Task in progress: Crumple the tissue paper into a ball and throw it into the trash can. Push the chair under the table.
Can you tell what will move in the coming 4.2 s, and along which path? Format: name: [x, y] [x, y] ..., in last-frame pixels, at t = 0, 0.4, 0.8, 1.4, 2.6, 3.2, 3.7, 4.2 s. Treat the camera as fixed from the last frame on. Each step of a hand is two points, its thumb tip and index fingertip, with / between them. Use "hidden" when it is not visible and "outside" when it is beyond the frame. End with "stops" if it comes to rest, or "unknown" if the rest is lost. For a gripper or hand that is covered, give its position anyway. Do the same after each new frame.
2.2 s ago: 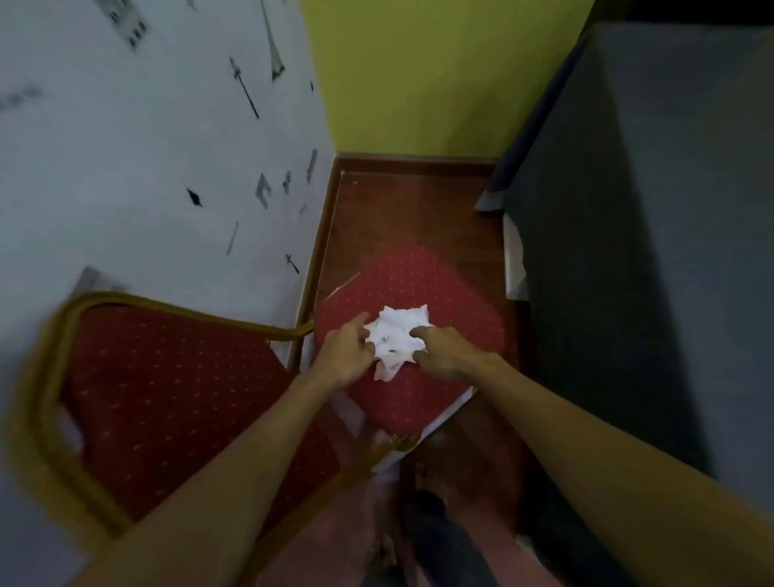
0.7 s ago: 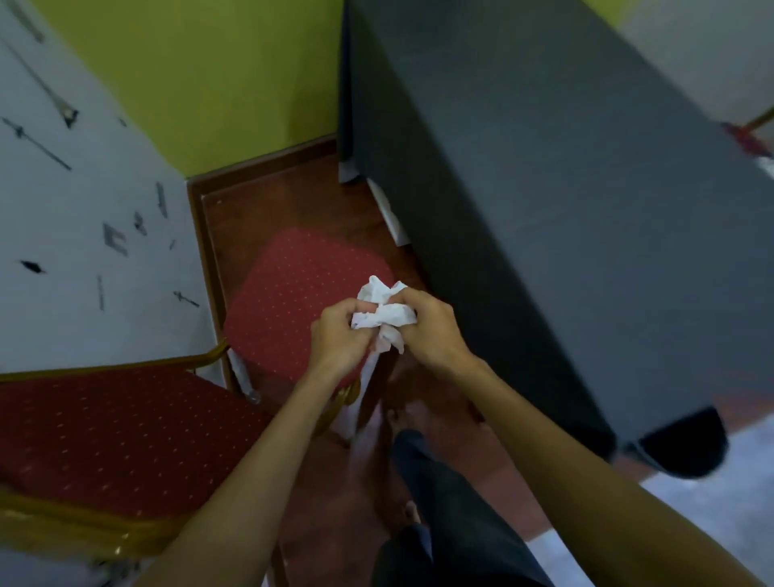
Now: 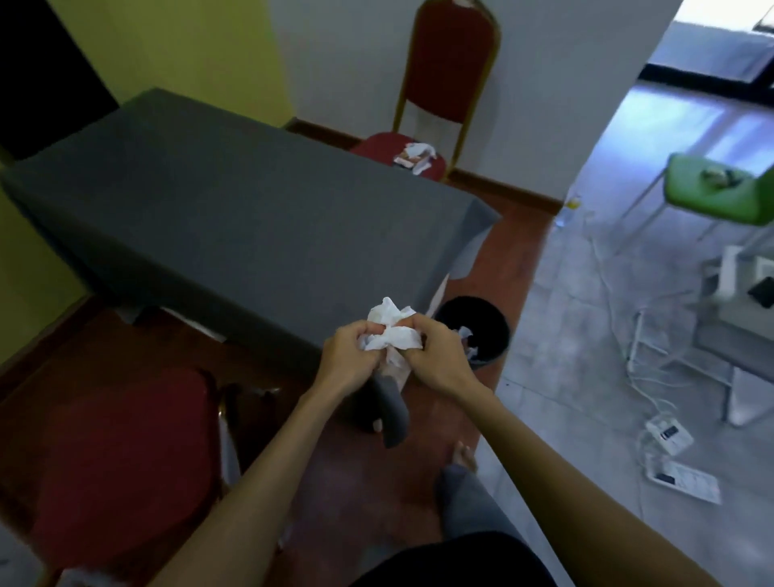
white crumpled tissue paper: [391, 330] [487, 293] [499, 289] [478, 326] [444, 334] hidden hidden hidden
red chair with gold frame: [121, 472] [121, 472] [121, 472] [121, 472] [121, 472] [121, 472] outside outside
left hand: [384, 346]/[386, 331] [473, 307]/[472, 300] [489, 300]/[487, 298] [469, 334]/[465, 322] [257, 348]/[254, 327] outside outside outside
right hand: [397, 343]/[395, 333] [486, 308]/[483, 300] [501, 301]/[509, 293] [481, 338]/[482, 329] [305, 334]/[293, 329] outside outside outside

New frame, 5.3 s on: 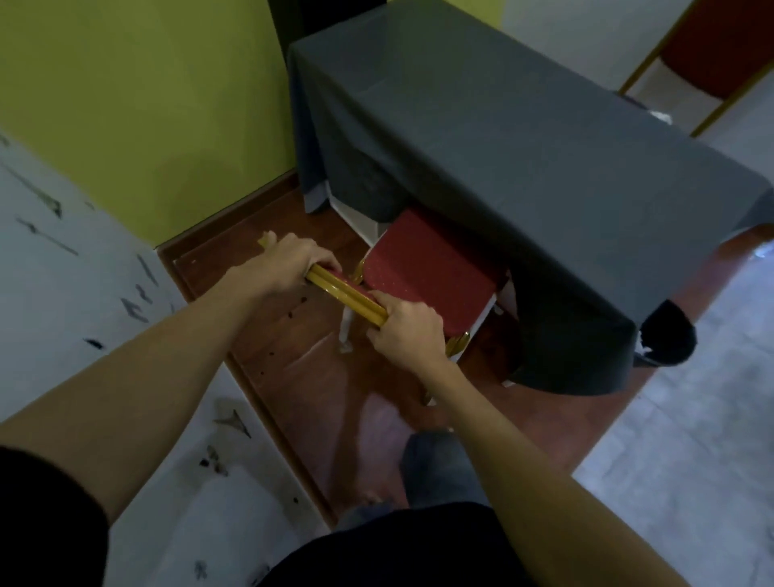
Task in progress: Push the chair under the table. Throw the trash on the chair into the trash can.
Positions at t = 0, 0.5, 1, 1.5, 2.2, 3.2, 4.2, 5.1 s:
red chair with gold frame: [399, 281] [401, 233] [369, 206] [370, 196] [402, 213] [388, 205] stops
left hand: [312, 285]/[338, 273] [336, 212]/[348, 198] [348, 158]/[362, 146] [354, 155]/[366, 142] [387, 185]/[403, 174] outside outside outside
right hand: [367, 326]/[365, 288] [377, 240]/[375, 211] [386, 190]/[385, 172] [385, 186]/[387, 164] [415, 216]/[414, 192] outside outside outside

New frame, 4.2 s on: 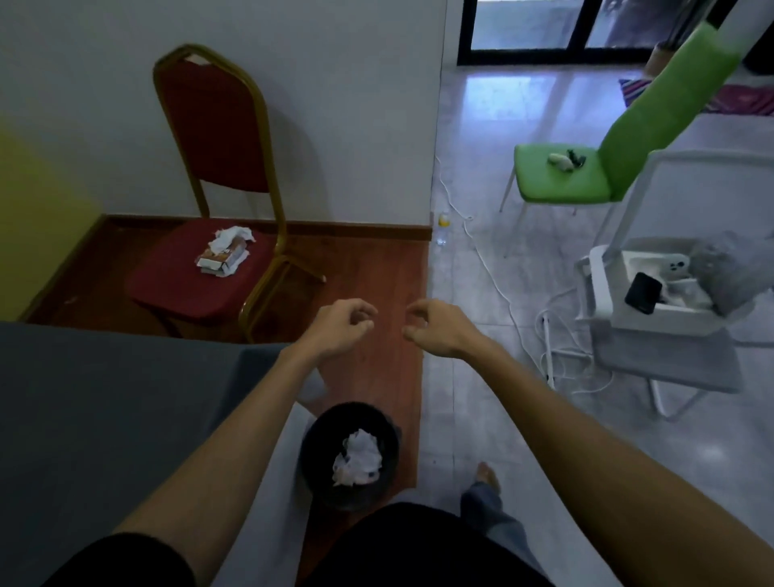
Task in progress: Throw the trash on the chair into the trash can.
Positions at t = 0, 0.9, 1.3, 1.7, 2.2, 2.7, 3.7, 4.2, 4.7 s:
small snack box with tissue scraps: [225, 251] [225, 251] [225, 251] [225, 251] [221, 250] [221, 255] [238, 291] [289, 386] [334, 435]
left hand: [372, 322]/[376, 315] [337, 224]/[333, 221] [274, 213]/[269, 213] [232, 225]/[230, 228] [209, 251]/[210, 271] [219, 242]/[224, 252] [254, 261]/[241, 286] [301, 351]/[291, 381] [330, 419]/[335, 434]
right hand: [402, 329]/[411, 306] [363, 217]/[355, 215] [297, 191]/[291, 195] [240, 200]/[236, 203] [217, 232]/[218, 231] [220, 240]/[219, 244] [247, 264]/[230, 269] [297, 354]/[265, 368] [342, 414]/[329, 427]

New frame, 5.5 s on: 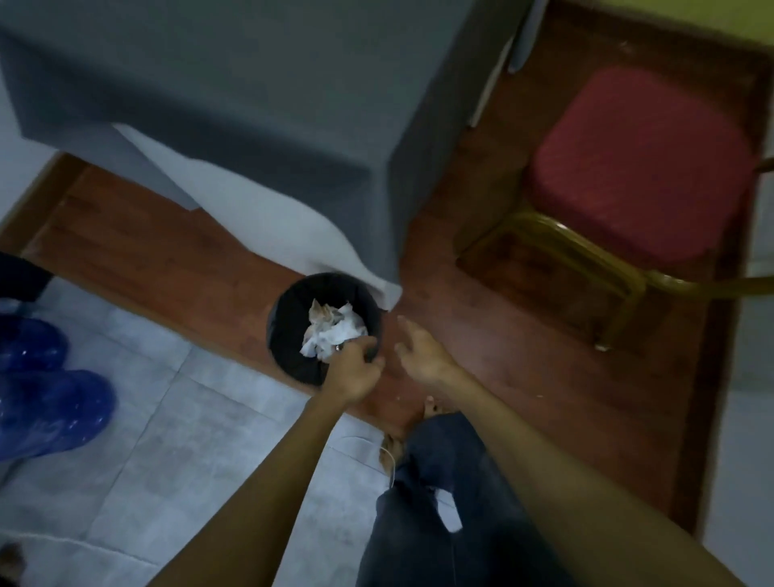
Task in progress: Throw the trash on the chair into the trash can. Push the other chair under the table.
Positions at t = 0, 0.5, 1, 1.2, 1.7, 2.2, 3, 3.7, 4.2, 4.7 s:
red chair with gold frame: [659, 182] [659, 182] [659, 182] [659, 182] outside outside outside outside outside outside
left hand: [377, 361]/[378, 358] [662, 281]/[649, 243] outside outside outside outside outside outside outside outside
right hand: [400, 345]/[402, 318] [708, 292]/[717, 259] outside outside outside outside outside outside outside outside

